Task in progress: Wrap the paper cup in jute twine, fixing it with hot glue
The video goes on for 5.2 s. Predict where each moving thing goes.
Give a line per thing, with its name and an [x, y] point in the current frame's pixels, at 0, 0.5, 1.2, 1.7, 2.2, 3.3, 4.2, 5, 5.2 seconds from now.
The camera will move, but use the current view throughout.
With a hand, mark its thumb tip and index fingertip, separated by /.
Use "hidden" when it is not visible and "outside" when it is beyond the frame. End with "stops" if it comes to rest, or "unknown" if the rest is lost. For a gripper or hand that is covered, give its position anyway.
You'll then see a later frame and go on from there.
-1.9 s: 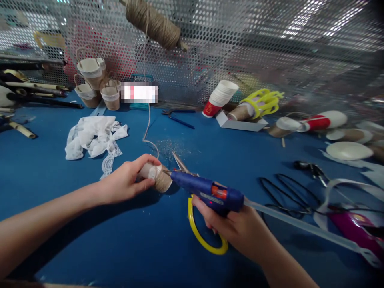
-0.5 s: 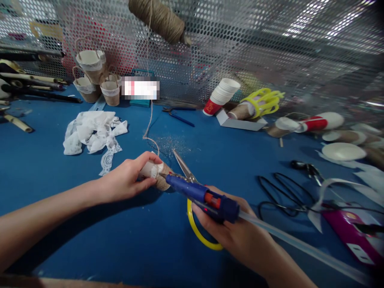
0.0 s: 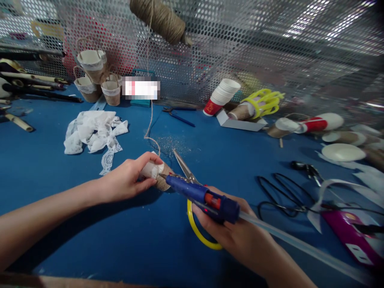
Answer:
blue hot glue gun: [206, 199] [205, 201] [208, 195] [209, 196] [214, 189] [213, 189] [213, 194] [212, 199] [213, 194]
right hand: [199, 204]/[198, 211] [198, 206]/[198, 212] [202, 201]/[196, 207] [201, 203]/[199, 209] [199, 200]/[205, 215] [200, 201]/[206, 215] [199, 208]/[199, 208] [200, 210]/[202, 214] [200, 206]/[201, 208]

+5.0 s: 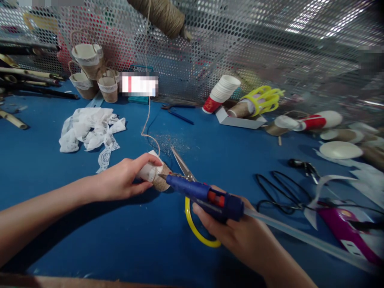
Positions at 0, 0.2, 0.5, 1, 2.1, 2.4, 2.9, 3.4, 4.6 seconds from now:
blue hot glue gun: [209, 198] [210, 192] [209, 185] [211, 176] [211, 139] stops
paper cup partly wrapped in twine: [155, 174] [156, 173] [156, 174] [156, 174] [162, 175] [168, 175] [170, 176] [170, 176] [164, 170]
jute twine strand: [143, 134] [143, 134] [143, 134] [143, 134] [148, 135] [161, 133] [170, 131] [167, 134] [158, 136]
left hand: [150, 183]/[160, 167] [150, 182]/[160, 167] [150, 183]/[159, 168] [149, 182]/[159, 167] [153, 184]/[164, 171] [161, 183]/[169, 162] [164, 185]/[168, 158] [162, 186]/[167, 159] [167, 176]/[166, 150]
right hand: [198, 208]/[199, 212] [197, 204]/[199, 206] [196, 195]/[201, 208] [194, 186]/[200, 196] [171, 147]/[170, 152] [177, 149]/[180, 153] [185, 147]/[189, 154] [180, 151]/[184, 158] [172, 161]/[172, 164]

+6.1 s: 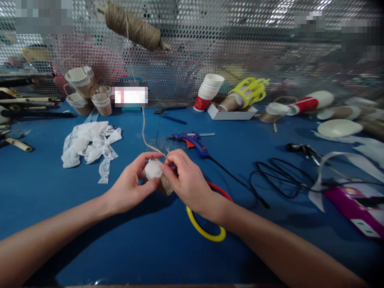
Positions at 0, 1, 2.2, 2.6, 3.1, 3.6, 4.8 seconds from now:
blue hot glue gun: [191, 141] [212, 137] [202, 183] [205, 180] [206, 179] [206, 177] [207, 174]
right hand: [162, 164]/[167, 169] [204, 153]/[206, 152] [196, 191]/[199, 192] [197, 191]/[199, 192] [198, 189]/[201, 195] [200, 189]/[204, 197] [200, 185]/[218, 202]

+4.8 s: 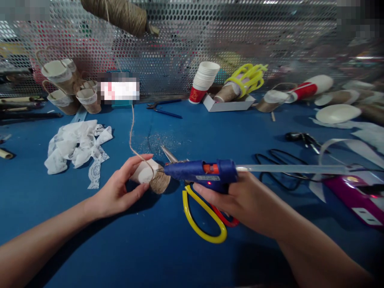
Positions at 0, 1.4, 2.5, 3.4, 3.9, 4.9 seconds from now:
blue hot glue gun: [203, 173] [203, 174] [203, 173] [207, 134] [188, 137] [191, 139]
paper cup partly wrapped in twine: [152, 175] [151, 175] [151, 175] [150, 175] [150, 175] [156, 183]
jute twine strand: [130, 142] [130, 142] [130, 142] [130, 142] [130, 142] [149, 131]
left hand: [146, 184]/[150, 157] [148, 184]/[152, 155] [147, 183]/[151, 155] [147, 182]/[149, 154] [147, 182]/[149, 154] [151, 193]/[151, 157]
right hand: [196, 185]/[216, 203] [194, 189]/[202, 200] [195, 186]/[214, 203] [201, 139]/[204, 147] [192, 136]/[196, 137] [163, 160]/[169, 166]

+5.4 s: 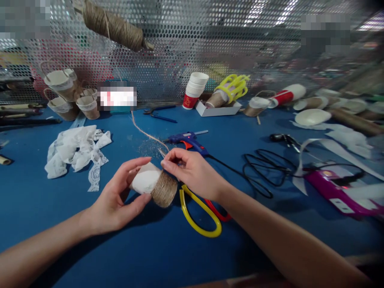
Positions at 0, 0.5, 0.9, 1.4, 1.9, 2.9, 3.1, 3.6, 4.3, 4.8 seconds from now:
blue hot glue gun: [187, 140] [187, 140] [187, 140] [187, 140] [187, 140] [187, 140] [188, 140] [200, 144] [198, 179] [196, 188]
paper cup partly wrapped in twine: [156, 183] [156, 186] [155, 184] [152, 182] [151, 181] [153, 181] [154, 181] [153, 179] [148, 174] [149, 175]
jute twine strand: [147, 135] [148, 131] [146, 129] [137, 139] [139, 137] [125, 141] [125, 141] [118, 145] stops
left hand: [149, 194]/[148, 160] [149, 198]/[150, 163] [154, 203]/[153, 161] [147, 176]/[148, 156] [147, 181]/[150, 161] [149, 184]/[153, 166] [149, 187]/[153, 182] [148, 186]/[145, 185] [149, 181]/[144, 179] [148, 181]/[144, 179]
right hand: [162, 162]/[164, 168] [160, 162]/[165, 170] [160, 160]/[164, 169] [159, 169]/[159, 175] [158, 170]/[161, 173] [191, 145]/[194, 144] [193, 148]/[193, 145] [195, 161]/[195, 157] [188, 190]/[191, 194] [193, 193]/[191, 193]

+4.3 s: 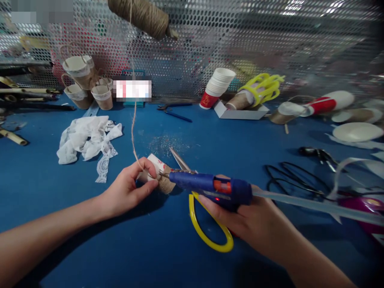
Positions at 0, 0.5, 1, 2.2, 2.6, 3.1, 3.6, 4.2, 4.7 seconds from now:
blue hot glue gun: [214, 187] [211, 197] [211, 197] [213, 195] [212, 196] [215, 188] stops
jute twine strand: [133, 139] [132, 139] [132, 139] [141, 134] stops
right hand: [201, 198]/[203, 203] [207, 201]/[205, 202] [207, 201]/[207, 202] [209, 201]/[205, 198] [208, 202]/[204, 197] [206, 196]/[209, 203] [207, 197]/[208, 204] stops

